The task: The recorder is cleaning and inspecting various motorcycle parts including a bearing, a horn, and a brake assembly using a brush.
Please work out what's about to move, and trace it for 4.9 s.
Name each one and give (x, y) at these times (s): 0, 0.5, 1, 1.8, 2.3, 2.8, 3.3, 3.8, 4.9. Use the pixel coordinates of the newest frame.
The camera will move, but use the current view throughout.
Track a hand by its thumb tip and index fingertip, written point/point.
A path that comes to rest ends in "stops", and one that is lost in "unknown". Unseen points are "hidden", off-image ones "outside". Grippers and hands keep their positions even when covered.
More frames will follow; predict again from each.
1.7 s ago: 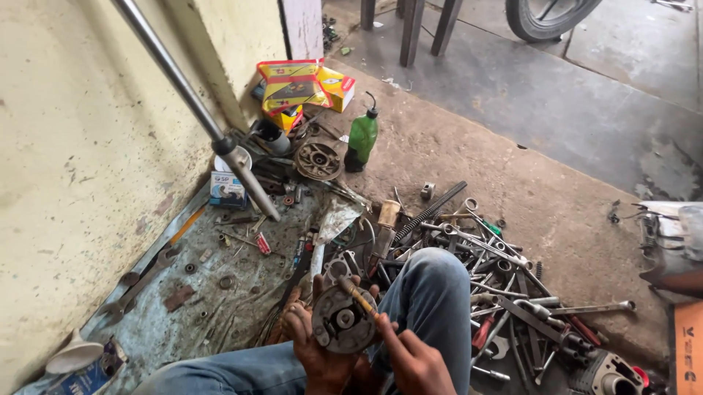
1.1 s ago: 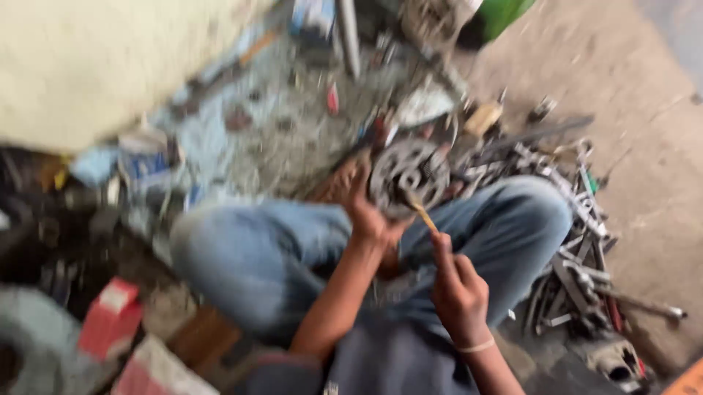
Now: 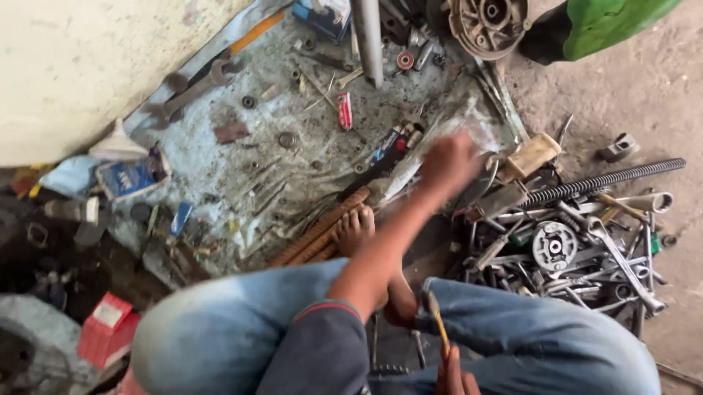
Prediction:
toothbrush with pink and yellow handle: hidden hidden (464, 339) outside outside outside outside (428, 352) outside
flat metal block with centre hole: hidden hidden (428, 199) outside outside outside hidden hidden hidden
small metal bearing: (405, 60) (405, 60) (405, 60) (405, 60) (405, 60) (405, 60) (405, 60) hidden outside
left hand: (475, 138)/(475, 138) (412, 49)/(406, 37) (411, 180)/(432, 168) outside outside/(437, 393) (386, 389)/(417, 355) (505, 276)/(504, 261) (405, 115)/(400, 111) outside

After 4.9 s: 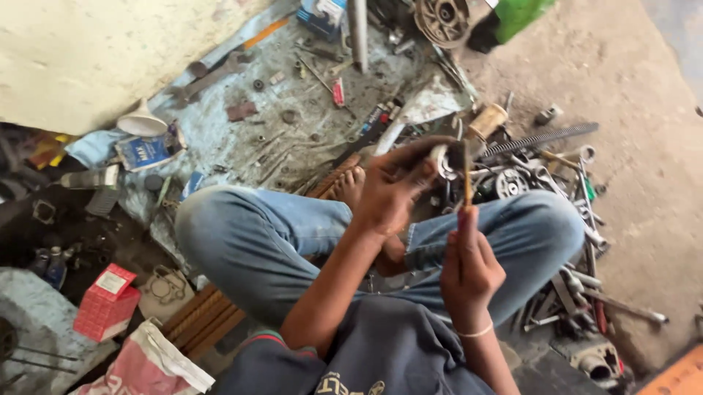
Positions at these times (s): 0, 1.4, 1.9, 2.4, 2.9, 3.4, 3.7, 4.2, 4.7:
toothbrush with pink and yellow handle: (467, 189) (411, 183) (425, 157) (439, 131) (452, 105) (470, 67) (435, 66) hidden hidden
silver open-ended wrench: hidden hidden (359, 40) (338, 48) (317, 57) (296, 66) (341, 66) (336, 84) (344, 80)
left hand: (433, 165)/(445, 143) (358, 133)/(342, 125) (357, 63)/(359, 55) (344, 89)/(342, 82) (347, 71)/(346, 71) (319, 99)/(323, 98) (310, 73)/(325, 71) (258, 81)/(343, 102) (260, 87)/(351, 102)
right hand: (462, 235)/(479, 210) (420, 225)/(424, 201) unknown

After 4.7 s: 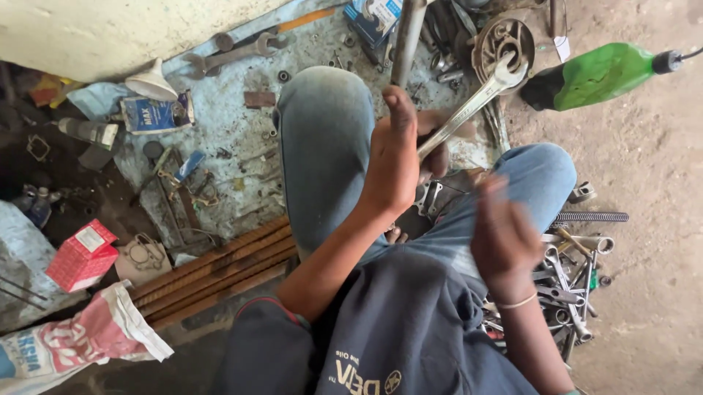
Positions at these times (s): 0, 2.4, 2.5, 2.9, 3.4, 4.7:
toothbrush with pink and yellow handle: hidden hidden (499, 176) (545, 184) (532, 187) (529, 146)
silver open-ended wrench: (465, 111) hidden hidden hidden (530, 283) (530, 283)

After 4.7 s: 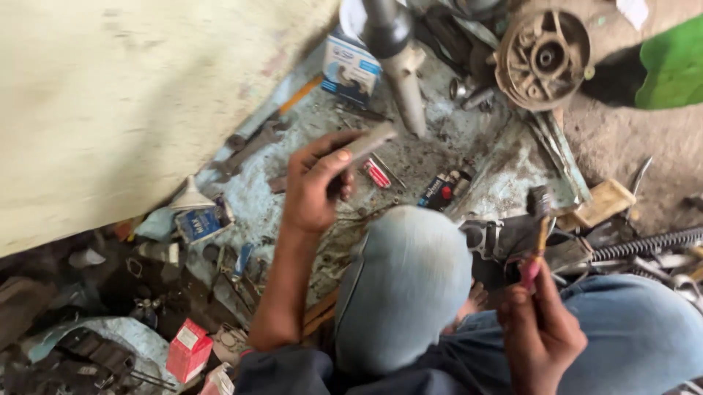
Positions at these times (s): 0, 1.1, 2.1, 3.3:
toothbrush with pink and yellow handle: (539, 239) (517, 299) hidden hidden
short steel bar: (362, 148) (479, 281) (480, 234) outside
left hand: (347, 155)/(359, 141) (421, 304)/(455, 249) (458, 251)/(454, 226) outside/(636, 373)
right hand: (518, 290)/(536, 260) (498, 328)/(514, 319) (515, 323)/(522, 310) (464, 308)/(484, 288)

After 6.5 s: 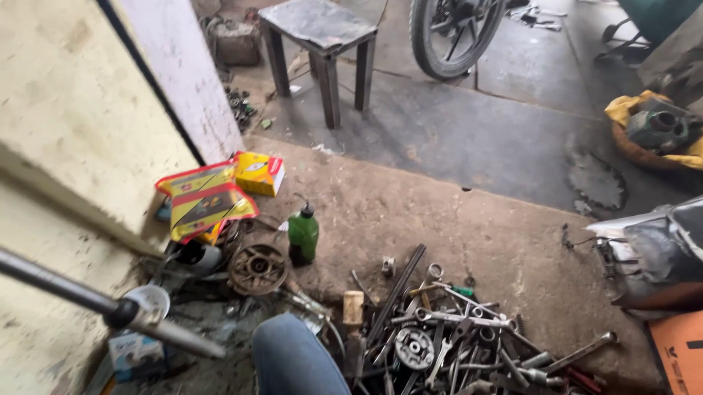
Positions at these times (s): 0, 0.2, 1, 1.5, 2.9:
toothbrush with pink and yellow handle: hidden (243, 364) (312, 288) (312, 325) (331, 315)

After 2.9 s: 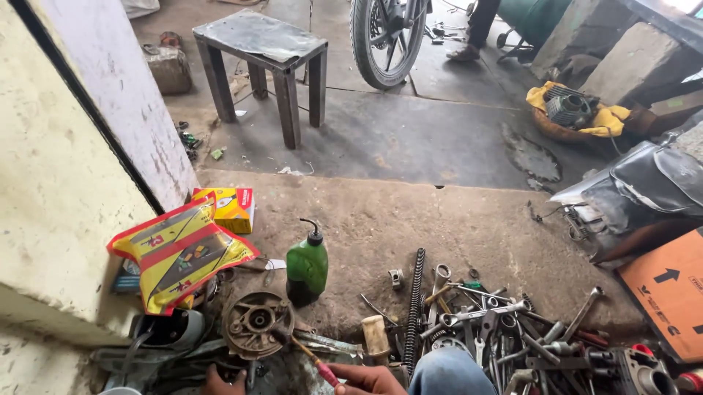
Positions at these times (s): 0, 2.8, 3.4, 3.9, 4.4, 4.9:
toothbrush with pink and yellow handle: (311, 357) outside outside outside outside outside
left hand: (238, 368)/(213, 368) outside outside outside outside outside
right hand: (339, 387)/(326, 368) outside outside outside outside outside

